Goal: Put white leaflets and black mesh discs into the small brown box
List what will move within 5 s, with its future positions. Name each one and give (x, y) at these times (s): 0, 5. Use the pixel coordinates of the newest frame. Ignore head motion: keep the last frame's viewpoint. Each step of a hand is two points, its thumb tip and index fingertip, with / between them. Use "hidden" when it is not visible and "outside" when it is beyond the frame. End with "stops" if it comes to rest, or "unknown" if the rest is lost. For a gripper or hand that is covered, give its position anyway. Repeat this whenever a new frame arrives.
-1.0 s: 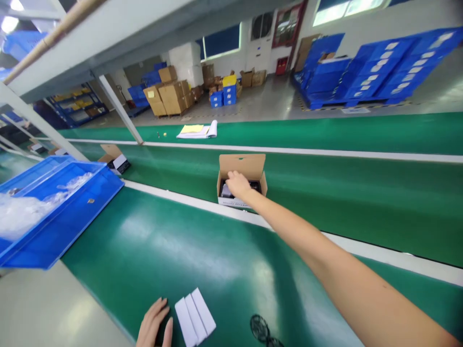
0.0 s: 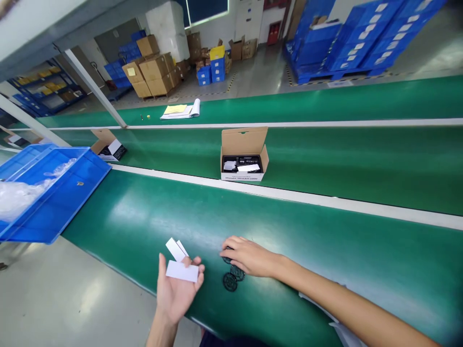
left hand: (164, 252)/(186, 266) (174, 164)/(180, 166)

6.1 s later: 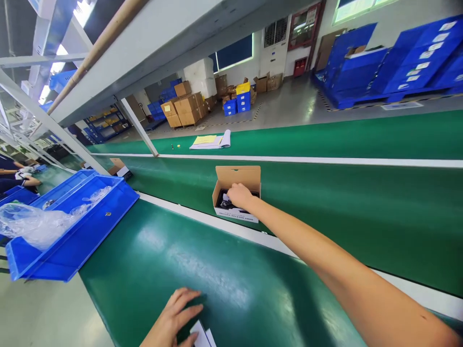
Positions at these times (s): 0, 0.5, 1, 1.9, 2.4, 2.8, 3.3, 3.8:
small white wrapped packet: (226, 198) (257, 210) stops
white rectangular leaflet: (286, 226) (286, 226) (286, 226) (286, 226) (354, 230) (383, 232) (431, 243) outside
white rectangular leaflet: (200, 335) (214, 326) outside outside outside outside outside outside
left hand: (194, 330)/(206, 307) (207, 337)/(220, 328) outside/(245, 343) outside outside outside outside outside
right hand: (229, 198)/(230, 198) (299, 278)/(283, 272) (313, 240)/(303, 233) (417, 316)/(391, 301) (350, 229)/(334, 218) (373, 225)/(375, 228) (446, 249)/(424, 246) unknown

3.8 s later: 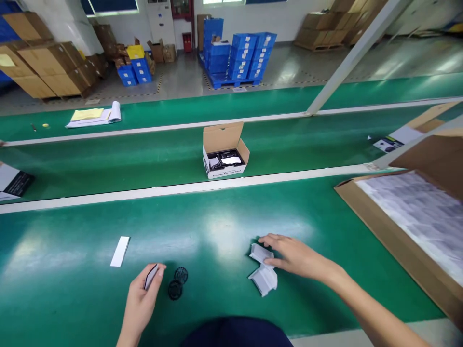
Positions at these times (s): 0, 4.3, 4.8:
left hand: (163, 269)/(164, 270) (106, 175)/(112, 170) (127, 171)/(127, 171)

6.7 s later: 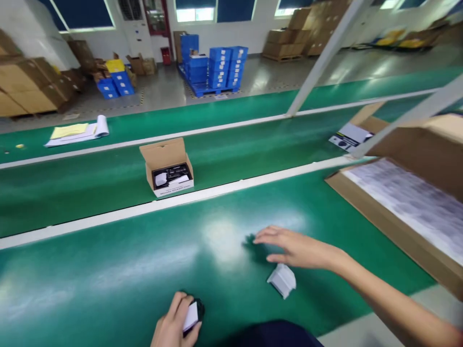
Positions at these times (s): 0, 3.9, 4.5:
small white wrapped packet: (282, 280) hidden (44, 205)
white rectangular leaflet: (190, 315) (28, 212) (28, 212)
left hand: (192, 317)/(194, 299) (57, 248)/(62, 235) (69, 250)/(73, 240)

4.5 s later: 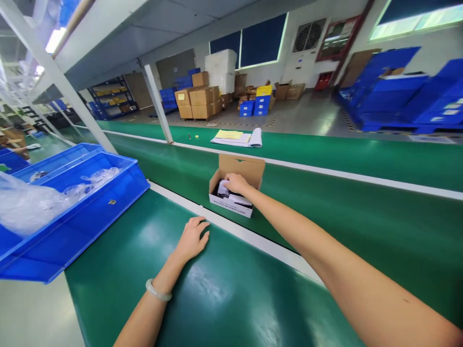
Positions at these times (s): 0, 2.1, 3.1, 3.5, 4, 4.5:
small white wrapped packet: (224, 187) (409, 276) hidden hidden hidden hidden
left hand: (208, 233)/(212, 226) (81, 121)/(91, 112) unknown

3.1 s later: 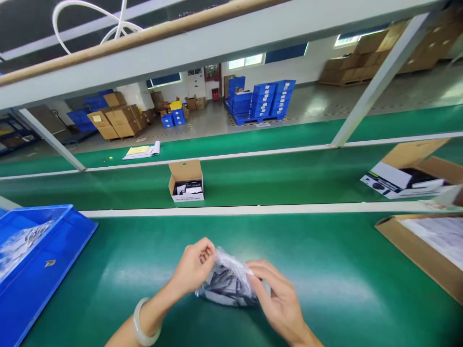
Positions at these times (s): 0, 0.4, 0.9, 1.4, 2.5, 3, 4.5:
clear plastic bag of white leaflets: (228, 282) (240, 295) (242, 293) (244, 302) (279, 275) (286, 278) (252, 292)
left hand: (216, 257)/(215, 260) (224, 264)/(226, 272) (236, 276)/(234, 277) (217, 279)/(229, 276) (251, 240)/(250, 247) (173, 321)/(181, 321) (252, 297)/(246, 262)
right hand: (250, 275)/(242, 279) (263, 280)/(254, 280) (265, 274)/(254, 258) (276, 311)/(268, 273) (277, 255)/(267, 239) (275, 226)/(274, 233) (251, 216)/(266, 228)

